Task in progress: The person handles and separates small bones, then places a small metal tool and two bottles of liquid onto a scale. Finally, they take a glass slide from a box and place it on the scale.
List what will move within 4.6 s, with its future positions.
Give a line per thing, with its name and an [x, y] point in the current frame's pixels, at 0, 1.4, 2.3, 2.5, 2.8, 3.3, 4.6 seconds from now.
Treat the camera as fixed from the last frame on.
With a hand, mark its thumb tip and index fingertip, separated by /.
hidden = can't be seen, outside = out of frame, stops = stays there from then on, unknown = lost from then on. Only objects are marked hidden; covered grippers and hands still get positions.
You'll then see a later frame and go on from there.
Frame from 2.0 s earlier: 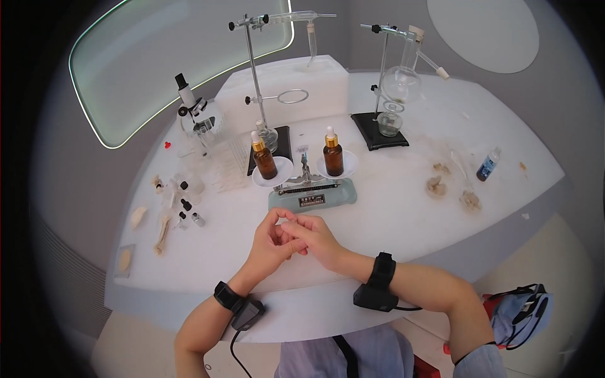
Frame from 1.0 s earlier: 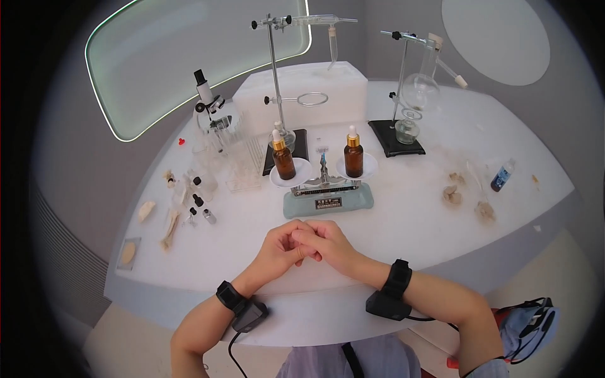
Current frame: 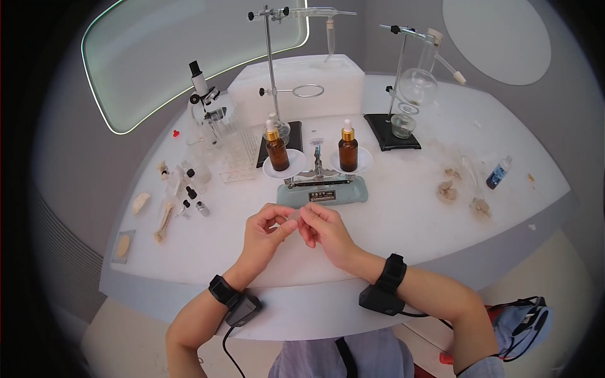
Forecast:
small clear plastic piece: [295, 215] [291, 215] [292, 215] [292, 216] [292, 216] [291, 217] [285, 228]
right hand: [304, 208]/[301, 226] [303, 209]/[299, 218] [301, 210]/[296, 226] [301, 211]/[295, 227] [299, 212]/[297, 225] [300, 211]/[302, 221] [294, 220]/[301, 228]

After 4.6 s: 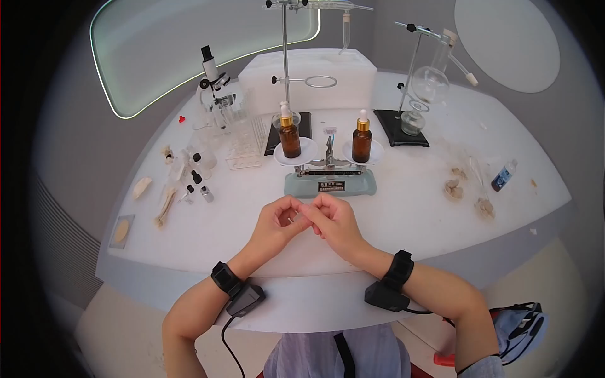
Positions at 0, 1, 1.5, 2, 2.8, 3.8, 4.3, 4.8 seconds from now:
left hand: [309, 218]/[306, 214] [312, 219]/[307, 217] [312, 220]/[308, 216] [315, 219]/[311, 220] [316, 226]/[310, 228] [309, 227]/[310, 221] [299, 182]/[302, 172] [308, 150]/[306, 150]
right hand: [304, 207]/[310, 217] [304, 208]/[313, 218] [304, 207]/[312, 217] [306, 207]/[313, 214] [302, 141]/[310, 142] [295, 216]/[297, 219] [299, 206]/[300, 217] [294, 211]/[299, 221]

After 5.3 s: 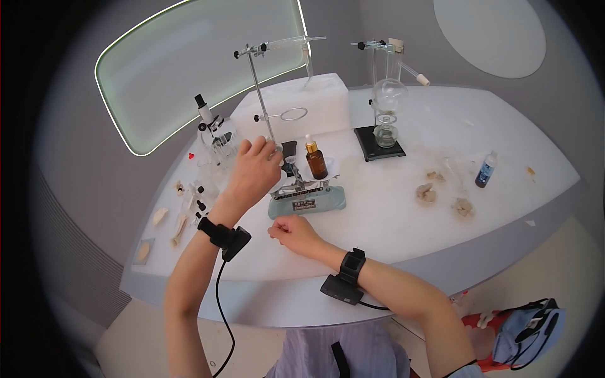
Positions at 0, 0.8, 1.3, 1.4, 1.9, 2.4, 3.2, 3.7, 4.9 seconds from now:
small clear plastic cap: hidden hidden hidden hidden hidden hidden hidden [213, 184] [267, 183]
left hand: [274, 168]/[274, 164] [183, 208]/[185, 203] [188, 212]/[188, 211] [188, 211]/[188, 210] [188, 207]/[187, 205] [191, 208]/[190, 207] [195, 207]/[196, 206] [210, 181]/[210, 177] [265, 202]/[260, 198]

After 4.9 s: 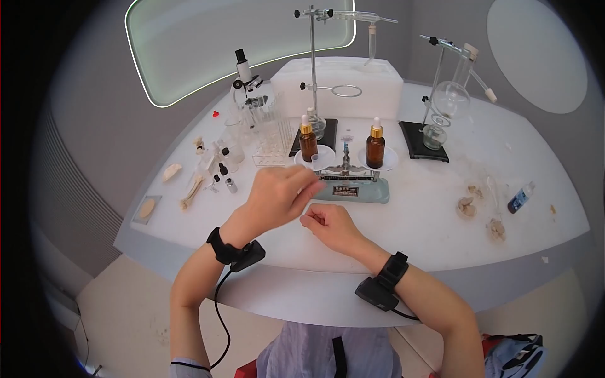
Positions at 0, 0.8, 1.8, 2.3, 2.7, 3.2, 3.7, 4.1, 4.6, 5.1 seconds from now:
small clear plastic cap: [316, 161] [316, 161] [316, 161] [316, 161] [316, 161] [316, 161] [318, 158] [317, 157] [333, 208] [329, 208]
left hand: [314, 182]/[310, 177] [339, 242]/[347, 226] unknown
right hand: [305, 220]/[309, 222] [302, 244]/[308, 240] [304, 244]/[308, 240] [302, 244]/[308, 242] [304, 244]/[309, 241] [301, 237]/[304, 237] [302, 235]/[305, 236] [301, 234]/[304, 235] [302, 239]/[303, 235] [300, 244]/[306, 241]

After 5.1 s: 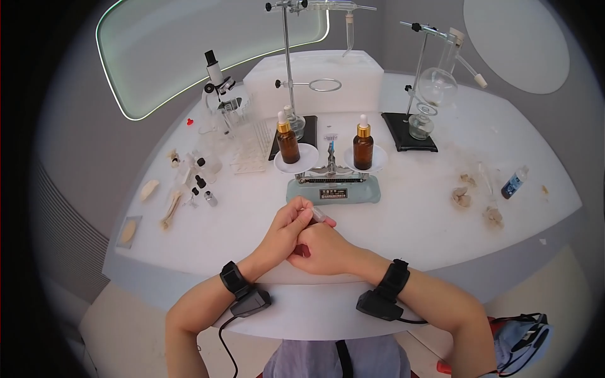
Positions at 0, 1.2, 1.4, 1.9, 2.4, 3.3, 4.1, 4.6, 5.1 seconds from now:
left hand: [312, 208]/[315, 215] [315, 214]/[325, 223] [314, 214]/[318, 221] [314, 215]/[313, 218] [316, 214]/[313, 218] [315, 214]/[318, 219] [316, 215]/[309, 219] [315, 215]/[309, 216] [316, 215]/[303, 218]

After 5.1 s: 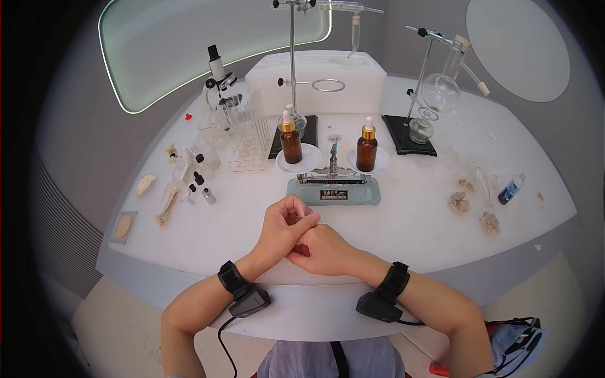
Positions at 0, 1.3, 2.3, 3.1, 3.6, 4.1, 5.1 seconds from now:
small clear plastic cap: hidden [311, 220] [307, 221] [302, 224] [296, 228] [297, 226] [303, 222]
left hand: [317, 216]/[304, 218] [311, 215]/[316, 204] [304, 208]/[314, 215] [300, 204]/[307, 220] [292, 199]/[300, 219] [293, 200]/[302, 219] [302, 205]/[310, 223]

